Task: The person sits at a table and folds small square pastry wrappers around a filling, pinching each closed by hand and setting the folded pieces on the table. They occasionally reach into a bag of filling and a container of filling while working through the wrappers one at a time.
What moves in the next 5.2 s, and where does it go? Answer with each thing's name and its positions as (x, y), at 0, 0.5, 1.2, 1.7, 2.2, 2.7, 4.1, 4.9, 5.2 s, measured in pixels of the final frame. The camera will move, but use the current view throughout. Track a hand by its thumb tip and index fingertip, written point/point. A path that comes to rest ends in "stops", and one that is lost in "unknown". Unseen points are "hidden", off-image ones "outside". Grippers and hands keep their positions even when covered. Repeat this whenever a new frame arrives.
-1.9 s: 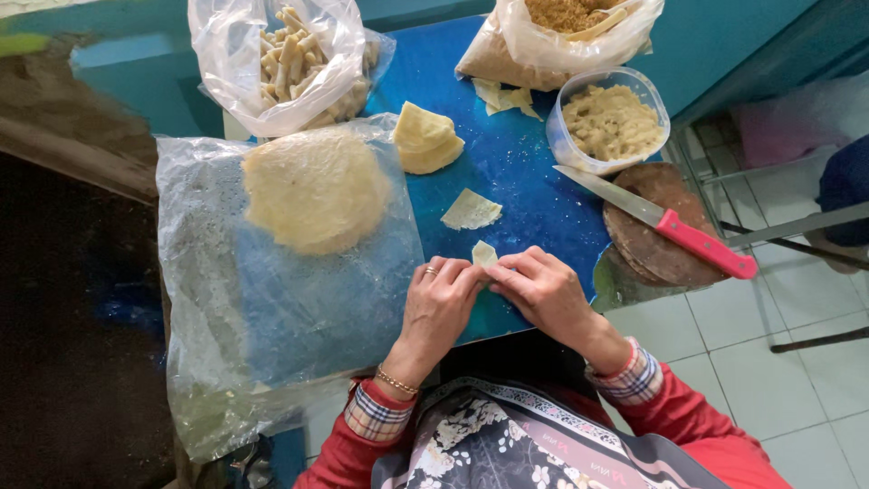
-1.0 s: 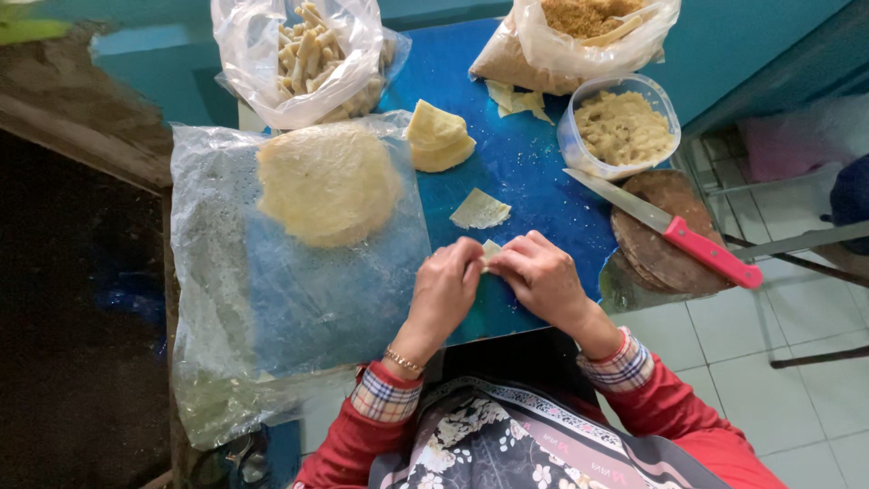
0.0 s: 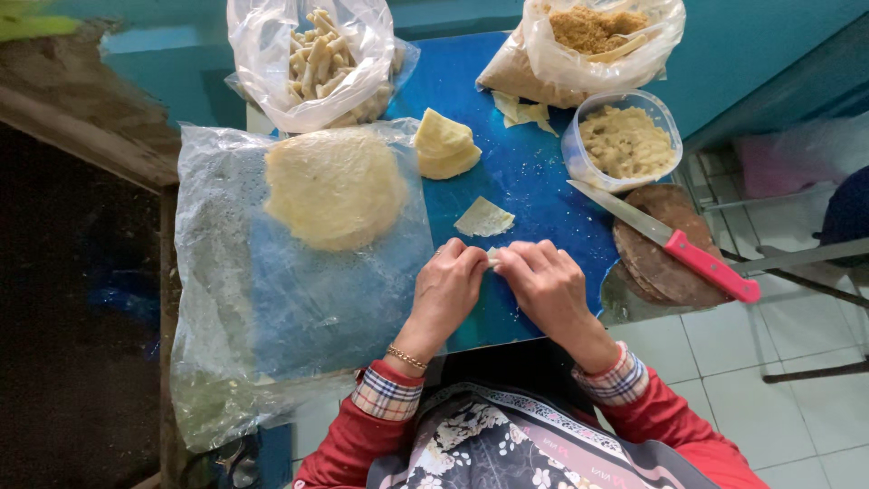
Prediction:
small pastry wrapper: (492, 258) (491, 230) hidden hidden hidden hidden hidden hidden hidden
small pastry wrapper: (483, 219) (483, 219) (482, 217) (479, 206) (492, 251) (497, 257) stops
small cream plastic spoon: (618, 52) (618, 52) (618, 52) (618, 52) (618, 52) (618, 52) (618, 52) (603, 44) (612, 31)
left hand: (486, 263)/(483, 263) (466, 252)/(471, 244) (475, 259)/(477, 244) (471, 225)/(468, 208) (466, 268)/(470, 266) (465, 282)/(475, 265) (468, 290)/(478, 272) (470, 281)/(475, 270) (471, 278)/(473, 271)
right hand: (501, 269)/(498, 254) (497, 233)/(496, 224) (499, 232)/(497, 214) (491, 207)/(496, 202) (514, 267)/(509, 261) (587, 179)/(591, 164) (544, 228)/(509, 211) (618, 21)/(618, 24) (639, 8)/(632, 14)

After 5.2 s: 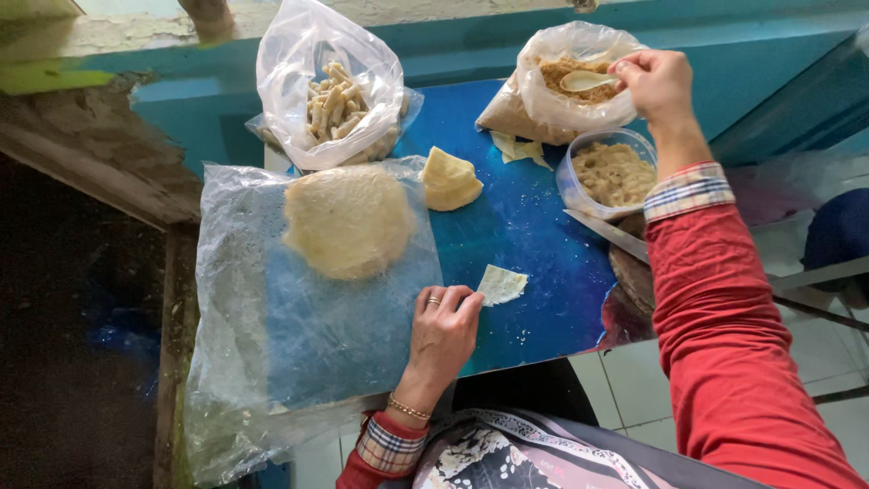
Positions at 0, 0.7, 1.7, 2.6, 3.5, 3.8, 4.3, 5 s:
small cream plastic spoon: (595, 80) (603, 97) (516, 276) (541, 245) (586, 89) stops
left hand: (477, 306)/(479, 299) (478, 306)/(481, 297) (488, 306)/(494, 281) (489, 306)/(494, 285) (483, 303)/(474, 302) (477, 297)/(472, 298) (480, 298)/(472, 298) (483, 305)/(481, 292)
right hand: (618, 61)/(611, 66) (633, 93)/(622, 96) (539, 280)/(524, 272) (566, 244)/(560, 236) (553, 220)/(550, 224) (519, 283)/(524, 277) (513, 287)/(516, 280) (501, 309)/(493, 291)

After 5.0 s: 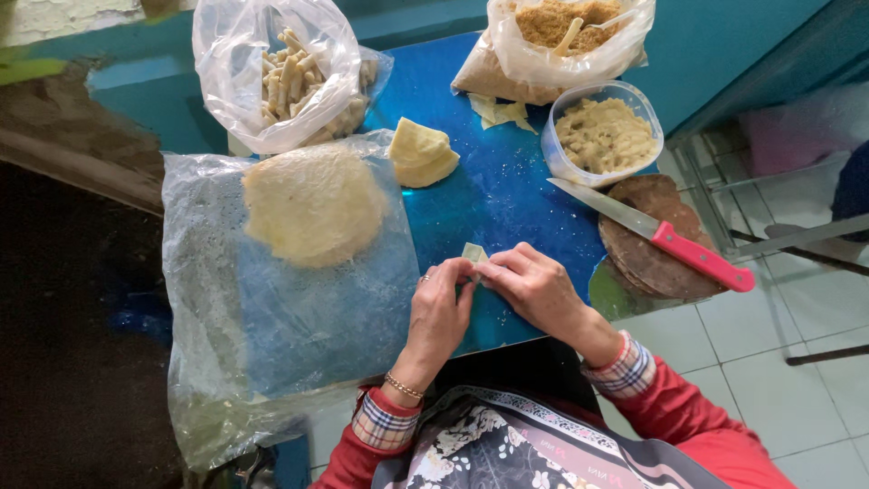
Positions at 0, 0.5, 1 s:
right hand: (489, 284)/(479, 266) (479, 258)/(478, 251) (480, 259)/(482, 255)

